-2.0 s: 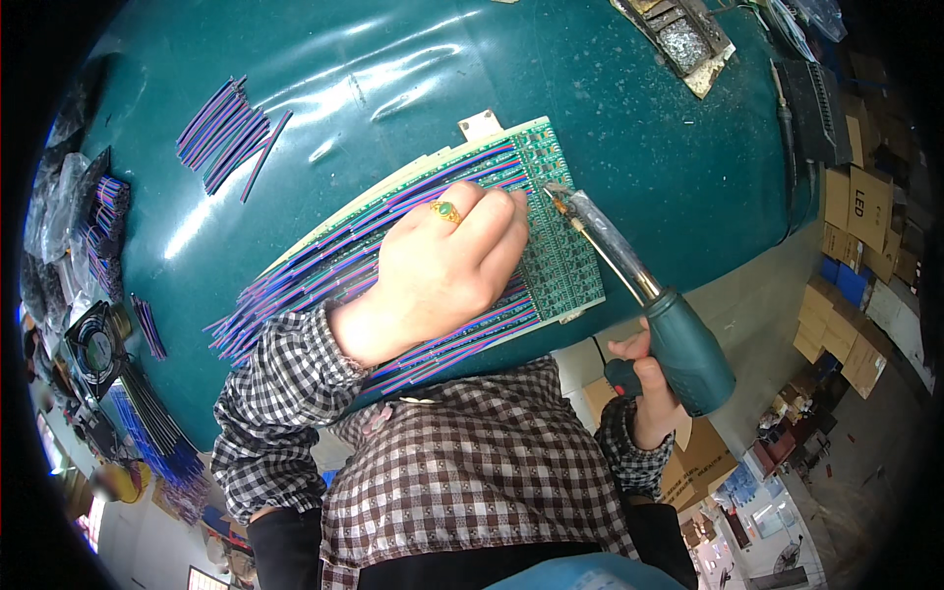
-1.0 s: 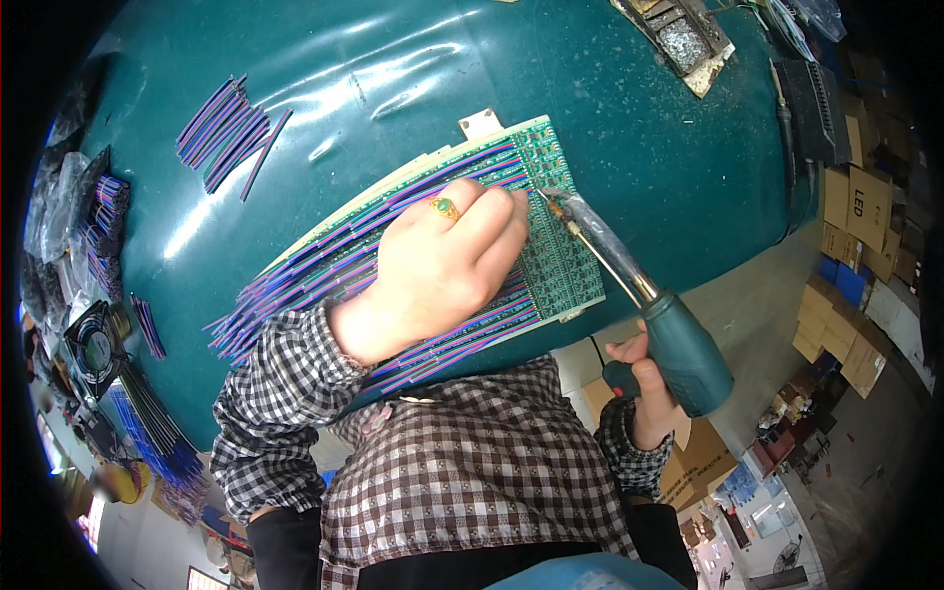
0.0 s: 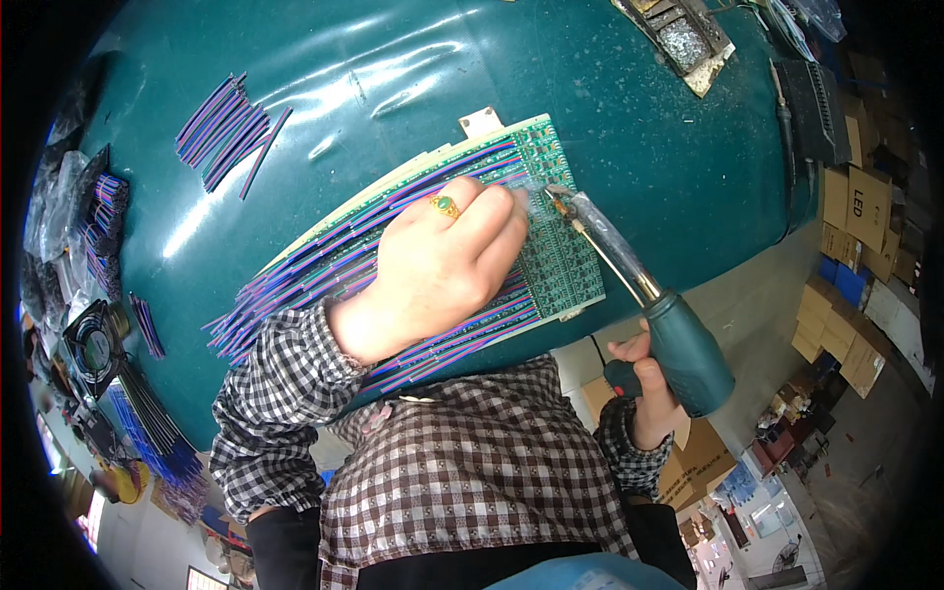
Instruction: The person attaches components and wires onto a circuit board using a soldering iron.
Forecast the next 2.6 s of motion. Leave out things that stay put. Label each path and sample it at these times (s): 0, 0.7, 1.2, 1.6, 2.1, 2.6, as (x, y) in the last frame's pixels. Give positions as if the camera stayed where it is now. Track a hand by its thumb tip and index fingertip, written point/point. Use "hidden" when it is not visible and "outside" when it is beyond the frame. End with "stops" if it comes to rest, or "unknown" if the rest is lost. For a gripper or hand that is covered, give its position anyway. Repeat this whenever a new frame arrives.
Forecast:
teal soldering gun: (673, 319) (711, 305) (720, 279) (719, 281) (711, 304) (709, 313)
short blue and purple wire: (264, 153) (264, 153) (264, 153) (284, 160) (291, 180) (452, 246)
left hand: (498, 232)/(515, 204) (503, 231)/(518, 204) (252, 211)/(246, 184) (293, 157)/(279, 152) (302, 185)/(306, 163) (465, 238)/(487, 219)
right hand: (632, 363)/(646, 316) (689, 344)/(672, 297) (699, 317)/(686, 275) (700, 316)/(686, 275) (694, 338)/(678, 295) (692, 351)/(671, 310)

